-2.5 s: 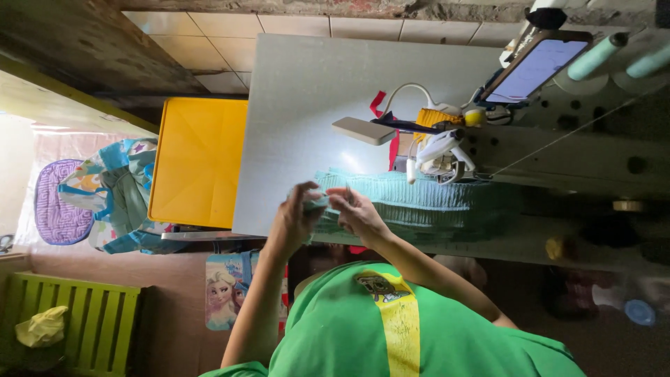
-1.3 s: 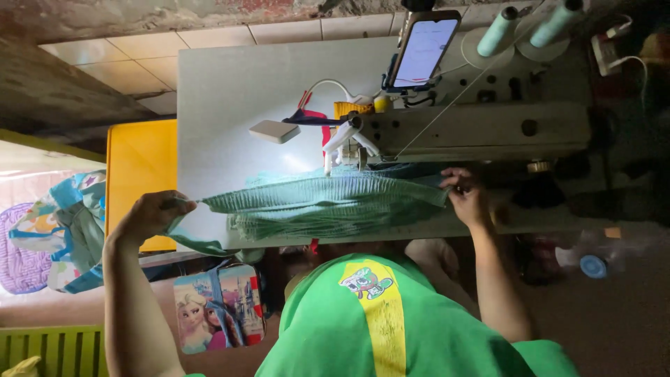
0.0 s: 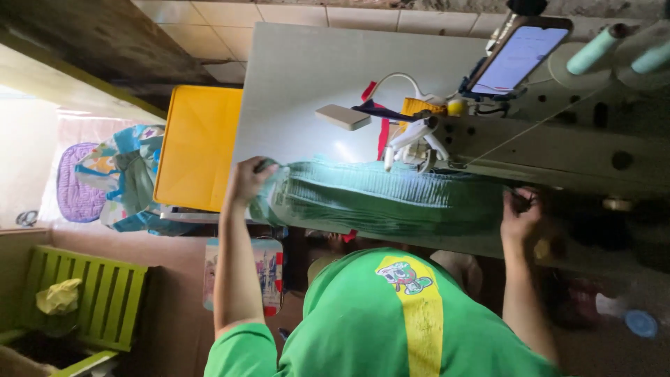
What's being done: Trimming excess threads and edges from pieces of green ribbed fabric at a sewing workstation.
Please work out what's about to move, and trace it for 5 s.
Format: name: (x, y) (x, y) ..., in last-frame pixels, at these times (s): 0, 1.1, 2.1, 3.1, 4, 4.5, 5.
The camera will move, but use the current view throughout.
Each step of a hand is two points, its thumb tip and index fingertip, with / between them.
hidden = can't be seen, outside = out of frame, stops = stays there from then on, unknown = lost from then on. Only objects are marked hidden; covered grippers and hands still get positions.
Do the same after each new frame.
thread snips: (520, 199) (346, 200) hidden hidden hidden hidden hidden
green ribbed fabric strip: (263, 199) (272, 184) (266, 193) (265, 195) (262, 198) (276, 194) (370, 201)
left hand: (280, 166)/(275, 164) (252, 135)/(256, 135) (258, 151)/(258, 150) (252, 152)/(254, 151) (183, 133)/(191, 134) (265, 170)/(269, 138) (343, 245)/(339, 244)
right hand: (506, 190)/(516, 189) (353, 196)/(347, 192) (292, 163)/(299, 170) (284, 166)/(291, 159) (280, 163)/(271, 167) (298, 153)/(293, 146) (409, 195)/(395, 174)

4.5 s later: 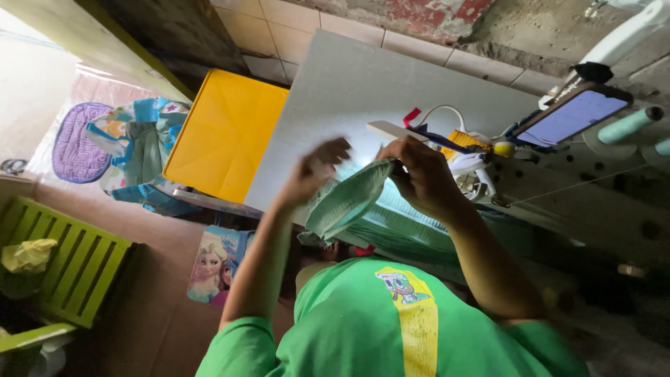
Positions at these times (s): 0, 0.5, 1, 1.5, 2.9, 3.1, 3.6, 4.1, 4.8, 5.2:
small sewing lamp with flat white head: (396, 131) (396, 131) (404, 140) (402, 115) (411, 126) stops
green ribbed fabric strip: (351, 199) (433, 226) (497, 299) (501, 308) (486, 296) (502, 311) (429, 215) (424, 213) (430, 213) (437, 214)
green ribbed fabric strip: hidden hidden hidden hidden hidden hidden (290, 206) (304, 201) hidden hidden
left hand: (337, 174)/(344, 144) (398, 262)/(391, 260) (408, 162)/(411, 130) (411, 118)/(423, 114) (424, 127)/(420, 118) (456, 317)/(460, 296) (320, 178)/(299, 188) (327, 185)/(325, 181) (379, 197)/(375, 190) (376, 197)/(373, 190)
right hand: (383, 165)/(378, 157) (497, 227)/(483, 204) outside/(629, 336) outside/(610, 369) (574, 350)/(546, 328) outside/(599, 305) (558, 239)/(565, 255) (547, 238)/(550, 248) (528, 243)/(526, 246) (650, 333)/(650, 338)

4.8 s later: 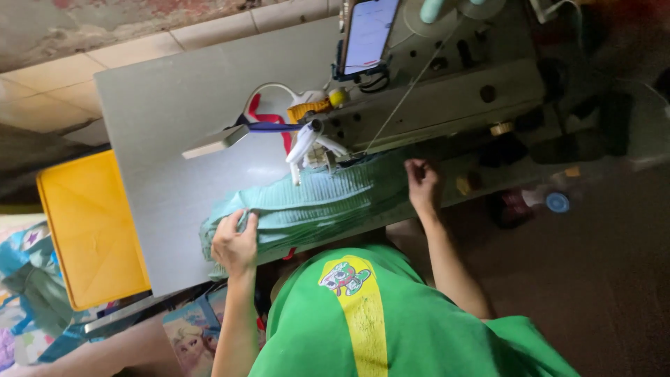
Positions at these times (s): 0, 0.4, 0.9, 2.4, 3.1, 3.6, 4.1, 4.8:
stack of green ribbed fabric strips: (309, 212) (309, 212) (309, 212) (318, 199) (318, 205) (320, 208) (308, 211) (307, 214)
green ribbed fabric strip: (314, 193) (320, 190) (320, 190) (317, 195) (317, 200) (319, 207) (308, 204) (308, 202)
left hand: (254, 216)/(245, 212) (252, 215)/(244, 212) (255, 216)/(246, 214) (254, 217)/(244, 217) (257, 219)/(247, 217) (253, 221)/(244, 216) (253, 222)/(245, 218) (239, 222)/(242, 222)
right hand: (408, 163)/(409, 166) (531, 176)/(533, 180) (444, 177)/(448, 189) (397, 157)/(402, 150) (364, 165)/(355, 149) (381, 205)/(368, 189) (371, 222)/(361, 176) (377, 216)/(374, 170)

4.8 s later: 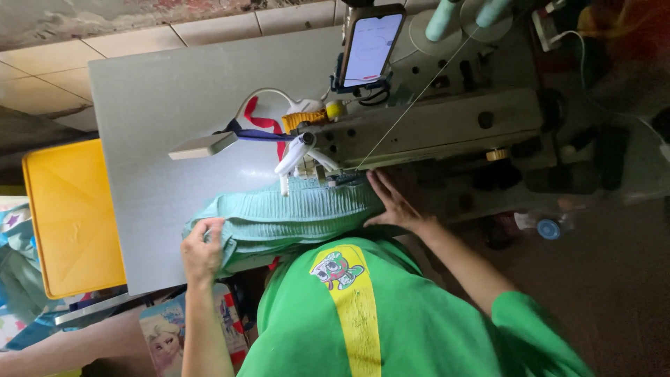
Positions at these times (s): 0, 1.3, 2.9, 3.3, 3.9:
green ribbed fabric strip: hidden (158, 273) (144, 284) (343, 228) (305, 205)
left hand: (221, 220)/(224, 219) (197, 224)/(196, 226) (179, 296)/(180, 275) (119, 330)/(122, 333) (129, 253)/(132, 245)
right hand: (364, 224)/(365, 177) (236, 201)/(239, 199) (190, 266)/(187, 256) (562, 200)/(580, 173) (440, 165)/(470, 169)

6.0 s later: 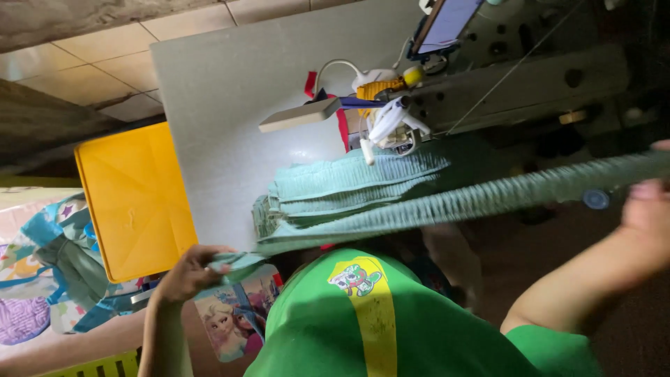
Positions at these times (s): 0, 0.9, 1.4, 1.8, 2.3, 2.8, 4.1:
thread snips: hidden (464, 179) (298, 218) (296, 214) (309, 195) hidden (509, 146)
green ribbed fabric strip: (445, 206) (369, 174) (369, 174) (369, 174) (369, 174) (369, 174) hidden
green ribbed fabric strip: hidden (248, 243) (244, 238) (254, 229) (269, 225) (457, 214) (379, 180)
left hand: (227, 270)/(238, 275) (266, 191)/(265, 189) (266, 199)/(266, 196) (272, 200)/(274, 199) (276, 201)/(277, 201) (255, 262)/(260, 268) (273, 195)/(270, 197)
right hand: (647, 160)/(658, 145) (483, 179)/(458, 168) (280, 191)/(276, 212) (281, 191)/(285, 214) (290, 199)/(287, 201) (662, 165)/(656, 159) (494, 139)/(501, 140)

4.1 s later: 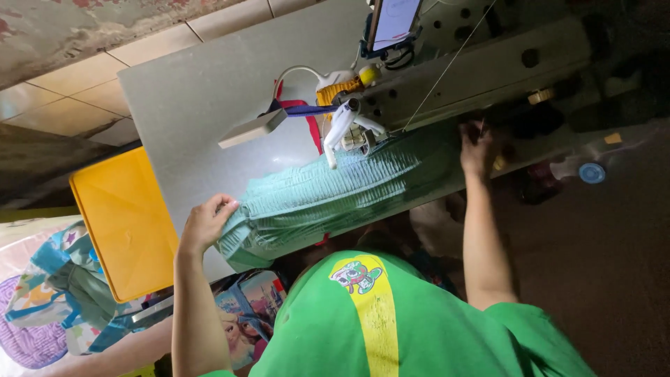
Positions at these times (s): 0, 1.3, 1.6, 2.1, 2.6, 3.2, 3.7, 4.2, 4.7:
thread snips: (481, 130) (248, 227) (261, 227) hidden hidden (476, 131) (482, 147) (271, 234) (272, 219)
green ribbed fabric strip: (340, 181) (319, 185) (319, 185) (319, 185) hidden hidden hidden hidden hidden
green ribbed fabric strip: (239, 247) (230, 255) (232, 250) (412, 171) (363, 197) (353, 179) (341, 176) stops
green ribbed fabric strip: hidden hidden hidden hidden (214, 273) (220, 260) (223, 258) (228, 241) (219, 241)
left hand: (240, 206)/(239, 208) (236, 214)/(235, 209) (237, 219)/(230, 216) (282, 276)/(280, 280) (212, 250)/(217, 247) (228, 216)/(228, 215) (233, 210)/(235, 215) (231, 211)/(232, 209) (232, 211)/(231, 206)
right hand: (464, 125)/(473, 125) (238, 209)/(241, 231) (239, 239)/(244, 222) (491, 132)/(491, 116) (475, 131)/(483, 127) (453, 119)/(476, 121) (463, 135)/(473, 139) (254, 214)/(252, 235) (257, 200)/(259, 219)

